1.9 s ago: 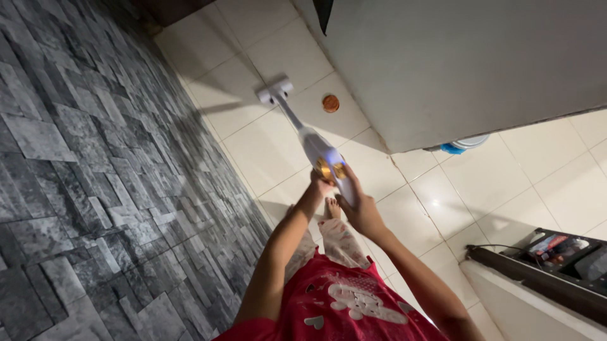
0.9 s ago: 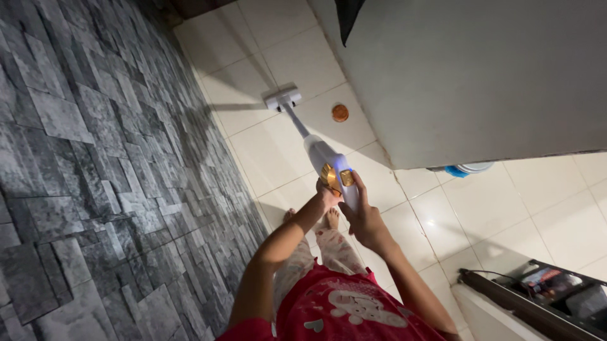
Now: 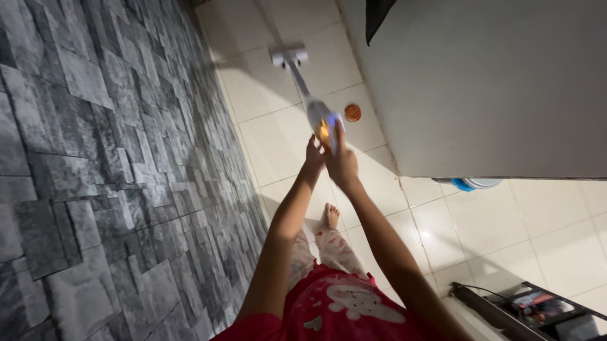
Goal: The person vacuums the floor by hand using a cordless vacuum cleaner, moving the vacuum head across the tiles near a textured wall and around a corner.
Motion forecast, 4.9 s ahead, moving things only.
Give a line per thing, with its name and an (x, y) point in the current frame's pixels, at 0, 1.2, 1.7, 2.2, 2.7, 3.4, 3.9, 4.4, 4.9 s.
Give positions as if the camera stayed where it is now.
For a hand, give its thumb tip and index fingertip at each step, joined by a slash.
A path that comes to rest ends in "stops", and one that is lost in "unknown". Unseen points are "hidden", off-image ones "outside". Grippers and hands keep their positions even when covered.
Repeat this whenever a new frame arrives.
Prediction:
white cordless stick vacuum: (317, 112) (302, 65) (328, 113) (340, 132) (320, 98) (345, 137) (341, 109) (330, 75) (369, 151)
left hand: (312, 130)/(322, 128) (302, 133)/(311, 138) (318, 126)/(331, 137) (331, 133)/(350, 137) (314, 99)/(331, 106) (335, 134)/(359, 144) (329, 106)/(351, 115) (324, 80)/(341, 98) (364, 155)/(380, 170)
right hand: (328, 151)/(337, 120) (317, 82)/(324, 42) (343, 146)/(355, 114) (365, 182)/(367, 141) (336, 142)/(342, 101) (369, 193)/(376, 151) (364, 156)/(368, 114) (350, 121)/(356, 78) (394, 213)/(410, 173)

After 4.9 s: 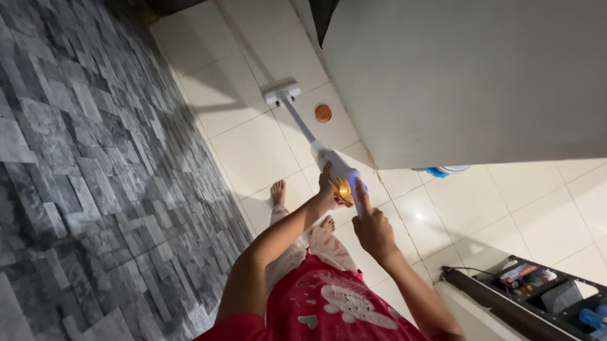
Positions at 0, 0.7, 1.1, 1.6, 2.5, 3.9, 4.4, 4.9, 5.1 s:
white cordless stick vacuum: (328, 159) (309, 116) (299, 86) (336, 149) (297, 75) (343, 88) (334, 86) (370, 147) (366, 140)
left hand: (327, 162)/(347, 174) (306, 119)/(324, 134) (297, 118)/(308, 126) (326, 142)/(336, 162) (304, 104)/(303, 120) (336, 137)/(335, 145) (324, 130)/(326, 135) (370, 156)/(371, 165) (365, 149)/(371, 158)
right hand: (356, 221)/(364, 180) (335, 161)/(336, 116) (321, 121)/(327, 85) (362, 200)/(369, 167) (319, 115)/(326, 78) (373, 124)/(379, 79) (354, 127)/(363, 94) (401, 197)/(413, 161) (391, 190)/(406, 155)

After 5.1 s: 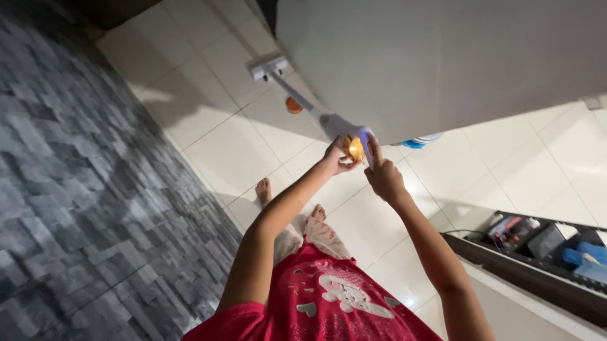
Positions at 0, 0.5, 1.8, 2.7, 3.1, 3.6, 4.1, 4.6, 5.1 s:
white cordless stick vacuum: (336, 127) (302, 72) (357, 132) (292, 103) (332, 155) (287, 113) (266, 98) (324, 156) (294, 115)
left hand: (338, 136)/(346, 143) (305, 119)/(311, 123) (346, 140)/(350, 154) (290, 121)/(298, 134) (327, 145)/(336, 166) (299, 128)/(317, 146) (281, 119)/(296, 135) (319, 148)/(340, 153) (293, 119)/(309, 133)
right hand: (366, 173)/(374, 136) (342, 96)/(343, 56) (382, 169)/(390, 135) (313, 148)/(320, 112) (370, 204)/(368, 160) (319, 149)/(318, 113) (291, 130)/(292, 93) (363, 202)/(357, 159) (330, 146)/(318, 103)

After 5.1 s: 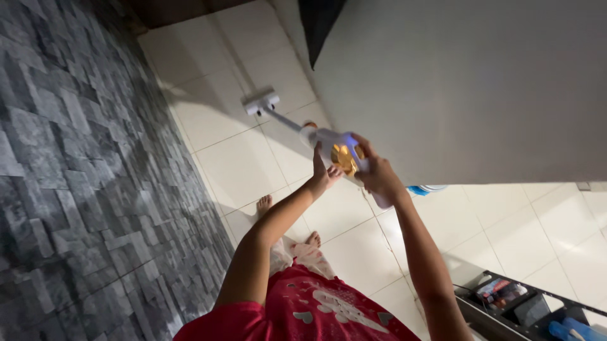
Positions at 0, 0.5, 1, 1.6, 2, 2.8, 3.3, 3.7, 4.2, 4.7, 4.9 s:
white cordless stick vacuum: (323, 141) (283, 96) (301, 160) (276, 138) (237, 99) (280, 181) (246, 142) (218, 118) (244, 180) (242, 195) (225, 169)
left hand: (319, 144)/(327, 159) (290, 135)/(297, 150) (290, 156)/(307, 153) (270, 145)/(286, 150) (252, 128)/(264, 141) (278, 180)/(303, 178) (246, 140)/(269, 136) (219, 123)/(239, 119) (247, 177)/(269, 174) (246, 188)/(269, 183) (232, 169)/(255, 163)
right hand: (358, 177)/(355, 135) (305, 123)/(306, 83) (327, 202)/(323, 156) (298, 173)/(295, 130) (260, 121)/(257, 76) (307, 232)/(301, 186) (266, 177)/(258, 136) (230, 148)/(226, 109) (266, 225)/(259, 184) (263, 243)/(257, 200) (242, 208)/(236, 171)

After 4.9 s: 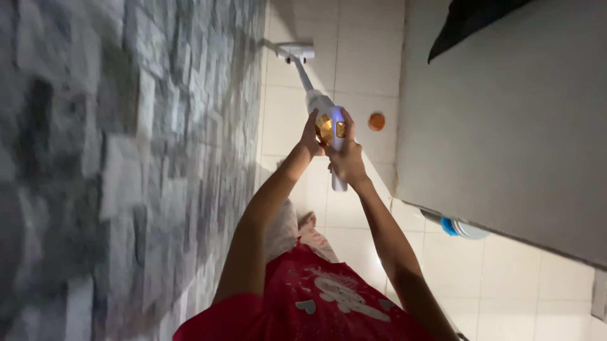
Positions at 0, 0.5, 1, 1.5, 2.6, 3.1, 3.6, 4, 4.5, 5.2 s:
white cordless stick vacuum: (321, 107) (307, 62) (311, 113) (303, 142) (297, 87) (309, 146) (300, 92) (298, 24) (320, 81) (328, 101)
left hand: (317, 113)/(338, 118) (300, 86)/(310, 98) (303, 122)/(309, 140) (293, 135)/(317, 140) (286, 99)/(295, 119) (299, 134)/(317, 136) (289, 91)/(307, 89) (276, 65)/(291, 85) (311, 94)/(314, 112) (317, 98)/(341, 104)
right hand: (330, 147)/(346, 110) (308, 92)/(326, 61) (318, 159)/(334, 121) (307, 192)/(320, 148) (295, 126)/(315, 90) (313, 197)/(343, 158) (311, 108)/(305, 116) (305, 41)/(301, 53) (335, 108)/(324, 118) (344, 119)/(338, 126)

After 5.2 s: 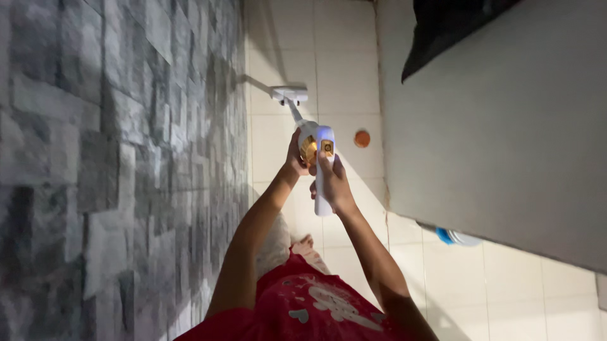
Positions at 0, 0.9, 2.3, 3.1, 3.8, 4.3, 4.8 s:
white cordless stick vacuum: (308, 133) (310, 60) (323, 67) (339, 136) (328, 78) (326, 70) (349, 160)
left hand: (298, 129)/(322, 132) (284, 121)/(293, 134) (287, 121)/(294, 122) (330, 149)/(334, 166) (307, 135)/(317, 145) (294, 128)/(304, 138) (338, 160)/(365, 166)
right hand: (323, 153)/(319, 159) (325, 70)/(315, 85) (337, 88)/(327, 97) (358, 171)/(347, 177) (338, 90)/(357, 81) (334, 86)/(351, 75) (370, 196)/(383, 176)

